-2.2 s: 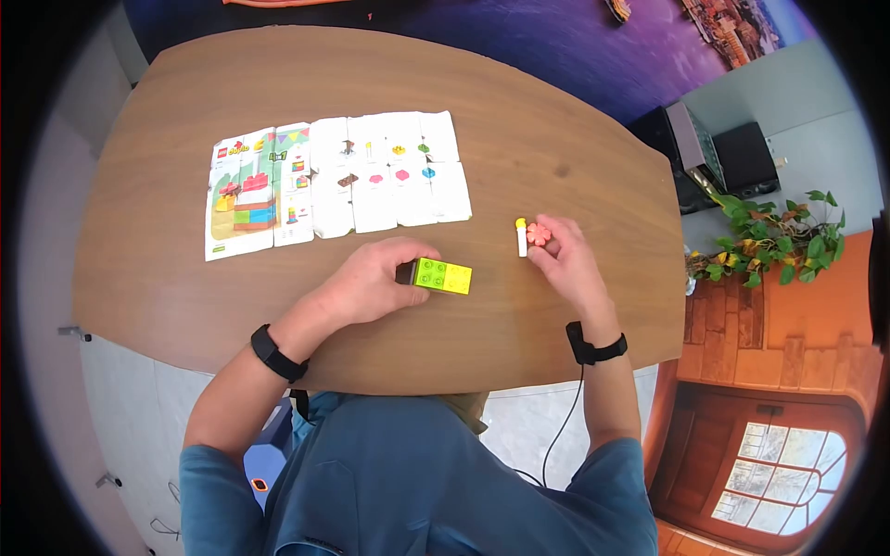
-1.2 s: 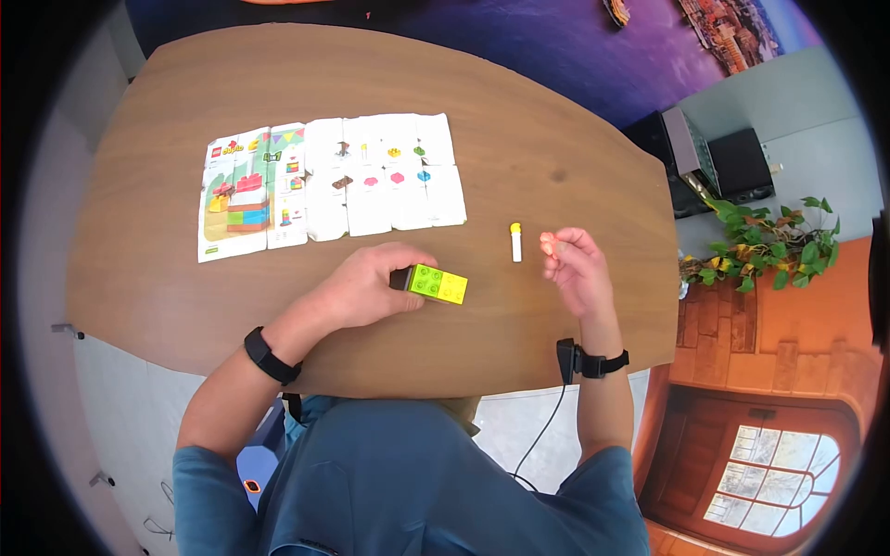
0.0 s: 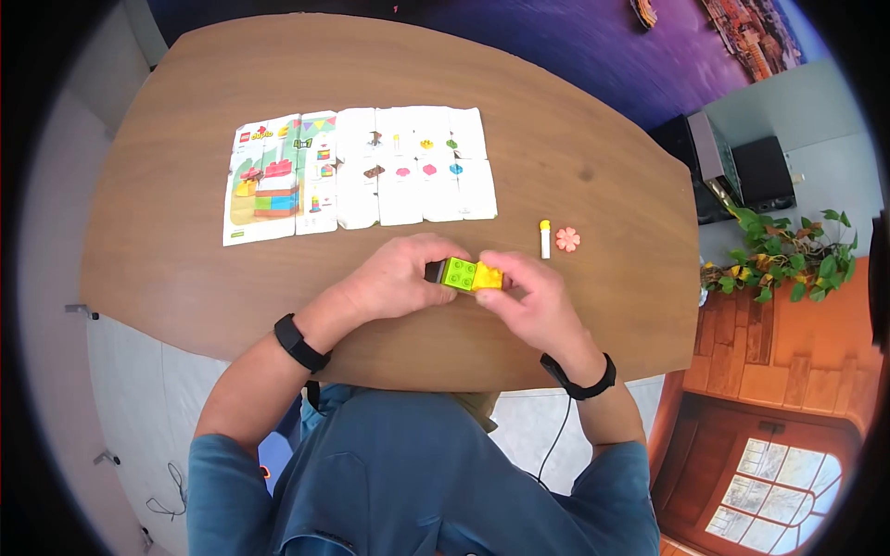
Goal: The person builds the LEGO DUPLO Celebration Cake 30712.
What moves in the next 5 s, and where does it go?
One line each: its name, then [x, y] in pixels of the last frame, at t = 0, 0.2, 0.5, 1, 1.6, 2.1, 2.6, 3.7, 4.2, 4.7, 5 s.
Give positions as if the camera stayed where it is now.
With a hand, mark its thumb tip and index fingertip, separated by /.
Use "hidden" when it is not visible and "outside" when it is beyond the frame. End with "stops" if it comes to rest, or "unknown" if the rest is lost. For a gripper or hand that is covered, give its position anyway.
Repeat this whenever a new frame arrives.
yellow square brick: [488, 277] [520, 265] [522, 290] stops
lime green square brick: [459, 274] [462, 272] [459, 272] [460, 275] [527, 254] [487, 236] [560, 290] hidden hidden [559, 287] [559, 287]
light brown flat plate: hidden [484, 279] [481, 282] [479, 285] [518, 269] [470, 247] [468, 236] [487, 251] stops
white curved brick: hidden hidden hidden hidden [457, 279] [468, 287] [468, 287] [462, 268] [469, 266] [537, 195] [532, 194]
blue and coral brick base: [432, 272] [434, 273] [433, 271] [433, 273] [434, 273] hidden hidden [462, 286] [457, 277] [449, 285] [442, 281]
left hand: [450, 293]/[464, 257] [452, 291]/[465, 256] [449, 293]/[462, 258] [448, 292]/[460, 258] [443, 292]/[458, 260] [495, 283]/[501, 210] [468, 213]/[468, 215] [448, 289]/[447, 261] [468, 299]/[467, 264] [439, 297]/[449, 265] [423, 291]/[432, 261]
right hand: [481, 292]/[484, 252] [513, 279]/[521, 244] [521, 298]/[524, 272] [469, 291]/[469, 258] [527, 264]/[532, 242] [488, 250]/[491, 217] [558, 295]/[567, 281] [499, 260]/[508, 248] [479, 285]/[483, 242] [538, 206]/[548, 183] [536, 206]/[544, 191]

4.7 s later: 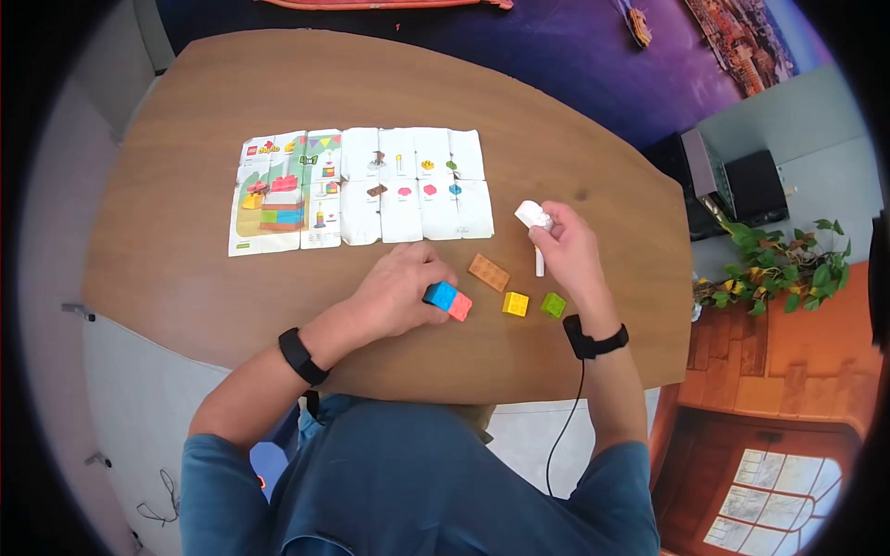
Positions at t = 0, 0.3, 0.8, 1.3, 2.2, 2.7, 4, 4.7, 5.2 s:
light brown flat plate: [488, 272] [488, 272] [480, 276] [441, 291] [452, 294] stops
white curved brick: [533, 215] [527, 215] [523, 216] [523, 216] [525, 215] [493, 258] [489, 268] stops
blue and coral brick base: [448, 300] [440, 297] [448, 295] [429, 289] stops
right hand: [533, 226]/[543, 204] [531, 226]/[539, 211] [482, 292]/[492, 269] [456, 304]/[456, 289] [530, 231]/[535, 215] [505, 276]/[508, 248] [546, 309]/[546, 285] [545, 265]/[547, 256] [496, 283]/[496, 254]

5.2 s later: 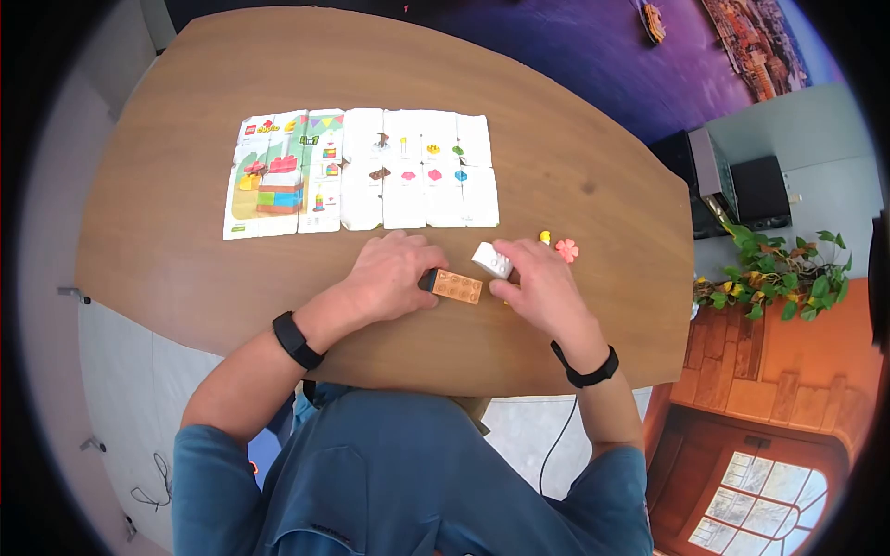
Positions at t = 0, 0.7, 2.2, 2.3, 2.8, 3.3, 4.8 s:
white curved brick: [492, 260] [507, 263] [455, 283] stops
right hand: [500, 275]/[501, 245] [561, 284]/[569, 269] [463, 296]/[453, 274] [461, 300]/[450, 278] [554, 271]/[557, 246] [540, 316]/[545, 278] [545, 314]/[551, 284]

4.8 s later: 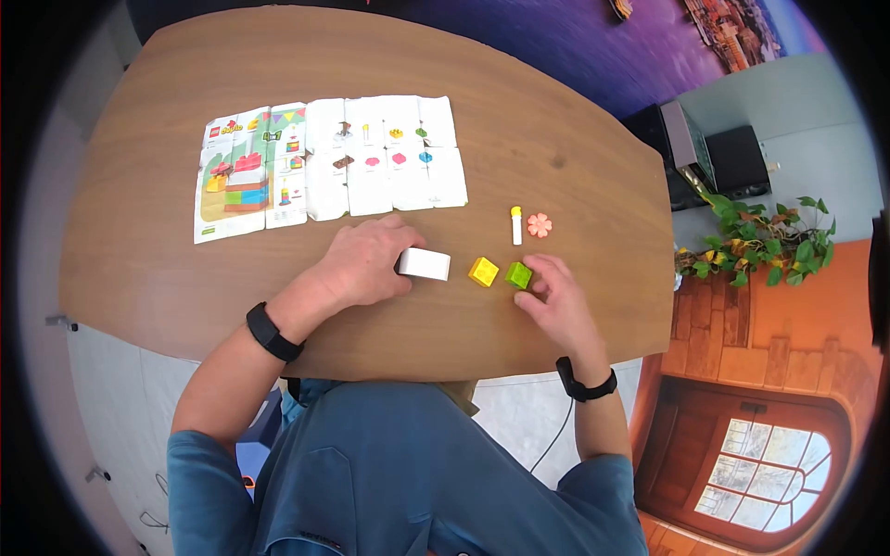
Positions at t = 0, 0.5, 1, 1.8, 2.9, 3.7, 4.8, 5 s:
yellow square brick: [483, 271] [483, 271] [484, 272] [486, 273] [440, 272] [440, 270] stops
lime green square brick: [519, 275] [451, 271] [422, 262] [437, 271] [421, 275] hidden [420, 268] [419, 268]
pink flower piece: [540, 225] [540, 225] [540, 225] [540, 225] [540, 225] [539, 225] [449, 258] [452, 257]
left hand: [401, 278]/[413, 245] [399, 281]/[414, 247] [399, 280]/[415, 244] [428, 285]/[436, 247] [423, 289]/[433, 242] [435, 293]/[443, 253] stops
right hand: [522, 290]/[526, 259] [458, 284]/[465, 254] [433, 275]/[434, 254] [482, 280]/[484, 251] [466, 284]/[463, 260] [542, 222]/[542, 215] [457, 259]/[458, 249] [461, 256]/[461, 247]

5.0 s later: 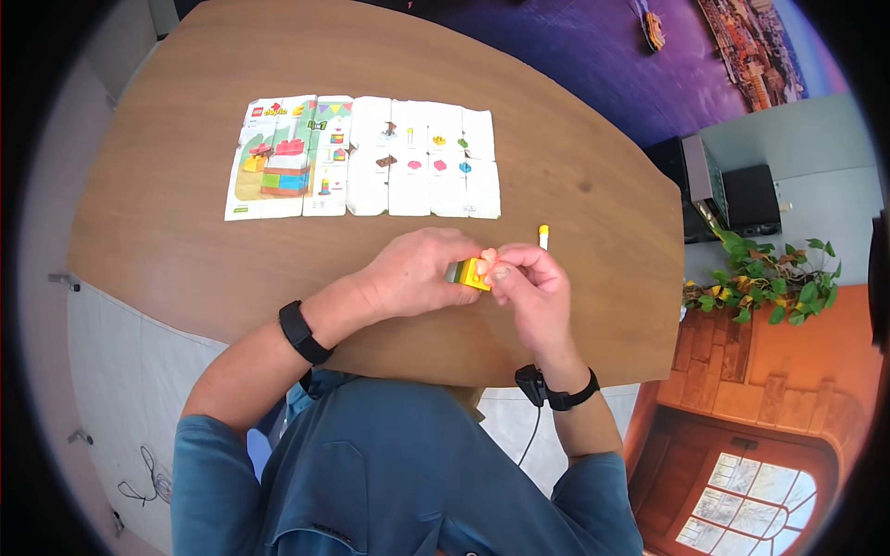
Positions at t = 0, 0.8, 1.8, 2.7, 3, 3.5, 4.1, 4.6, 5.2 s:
white candle with yellow flame: [544, 239] [544, 239] [544, 239] [541, 258] [527, 267] [503, 269] [510, 267] stops
right hand: [498, 265]/[499, 257] [486, 285]/[500, 257] [476, 293]/[492, 263] [534, 262]/[541, 223] [527, 272]/[525, 227] [503, 274]/[492, 238] [503, 277]/[511, 246] [506, 283]/[507, 237] [496, 274]/[504, 259]

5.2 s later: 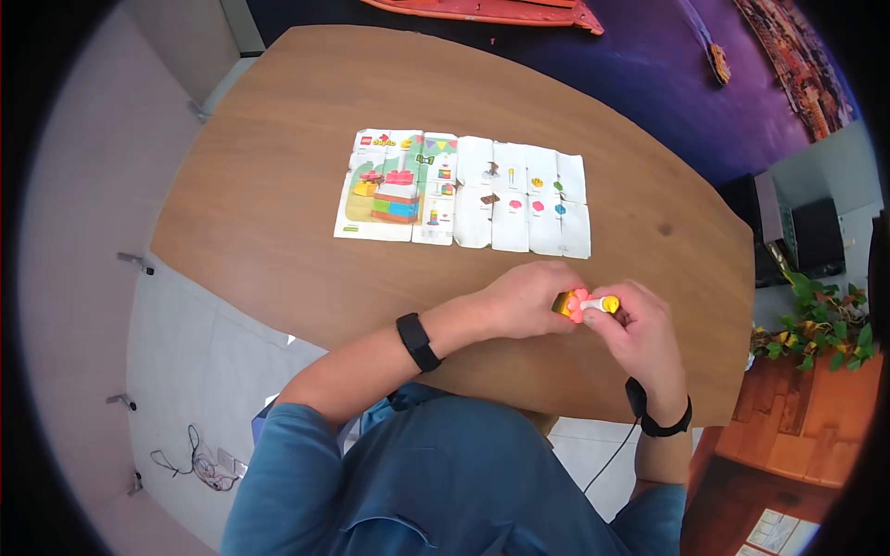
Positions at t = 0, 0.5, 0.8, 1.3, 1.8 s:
right hand: [587, 309]/[595, 296] [587, 307]/[595, 298] [585, 307]/[595, 298] [582, 307]/[590, 297] [576, 324]/[592, 288]

